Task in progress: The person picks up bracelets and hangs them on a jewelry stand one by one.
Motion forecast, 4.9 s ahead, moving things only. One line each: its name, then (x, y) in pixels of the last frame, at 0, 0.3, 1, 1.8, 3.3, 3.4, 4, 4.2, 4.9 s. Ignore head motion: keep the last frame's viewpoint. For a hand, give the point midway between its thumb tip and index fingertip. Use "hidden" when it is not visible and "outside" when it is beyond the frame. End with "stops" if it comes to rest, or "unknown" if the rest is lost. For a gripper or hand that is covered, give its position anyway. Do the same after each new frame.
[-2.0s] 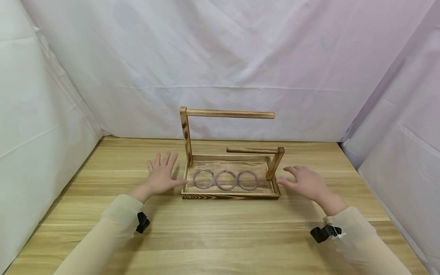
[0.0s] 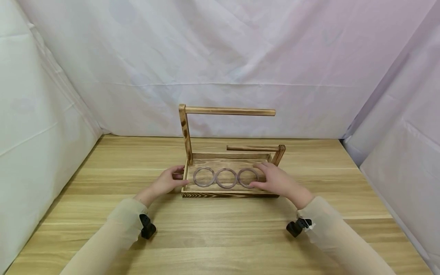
right hand: (253, 176) (249, 176) (242, 178) (240, 180) (240, 178) (240, 178) (241, 177) (242, 177) (245, 175)

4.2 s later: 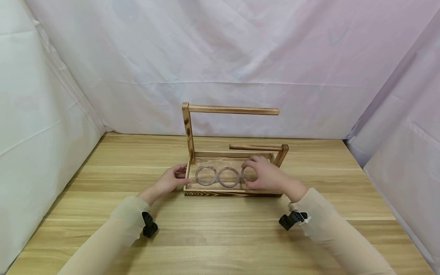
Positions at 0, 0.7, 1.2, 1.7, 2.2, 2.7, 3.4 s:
translucent lilac bangle: (252, 174) (254, 173) (257, 169) (259, 164) (262, 156) (274, 146) (283, 132)
right hand: (244, 177) (247, 174) (250, 172) (254, 164) (261, 154) (272, 139) (282, 123)

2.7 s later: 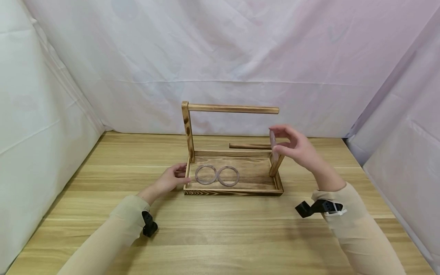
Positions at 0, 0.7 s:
translucent lilac bangle: (274, 145) (283, 131)
right hand: (272, 138) (282, 122)

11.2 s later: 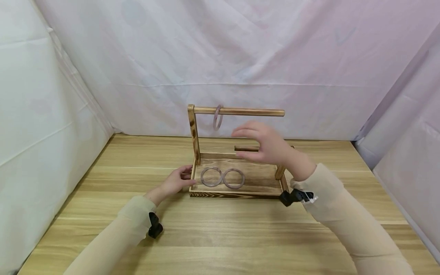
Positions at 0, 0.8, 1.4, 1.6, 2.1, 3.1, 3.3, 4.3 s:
translucent lilac bangle: (234, 179) (234, 179) (234, 179) (234, 179) (233, 177) (231, 177) (229, 176) (224, 171)
right hand: (234, 146) (231, 178) (225, 176) (225, 177) (226, 181) (226, 178) (225, 175) (219, 173)

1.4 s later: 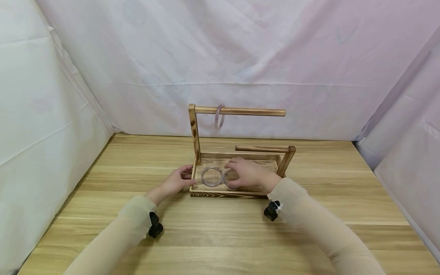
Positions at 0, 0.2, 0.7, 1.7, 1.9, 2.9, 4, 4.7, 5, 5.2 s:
translucent lilac bangle: (234, 178) (234, 178) (234, 177) (232, 176) (230, 176) (225, 171) (233, 160) (251, 148) (256, 145) (261, 143)
right hand: (226, 176) (226, 177) (226, 181) (227, 177) (225, 175) (220, 172) (229, 158) (247, 143) (253, 140) (257, 138)

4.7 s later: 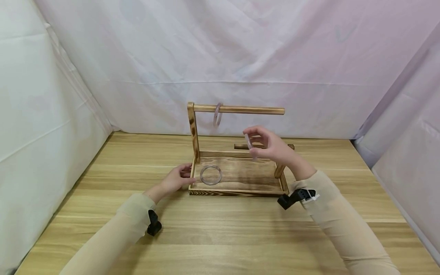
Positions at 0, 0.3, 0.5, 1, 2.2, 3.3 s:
translucent lilac bangle: (250, 147) (255, 143) (260, 142) (269, 138) (285, 133) (286, 119)
right hand: (246, 141) (252, 139) (257, 137) (266, 132) (285, 125) (287, 109)

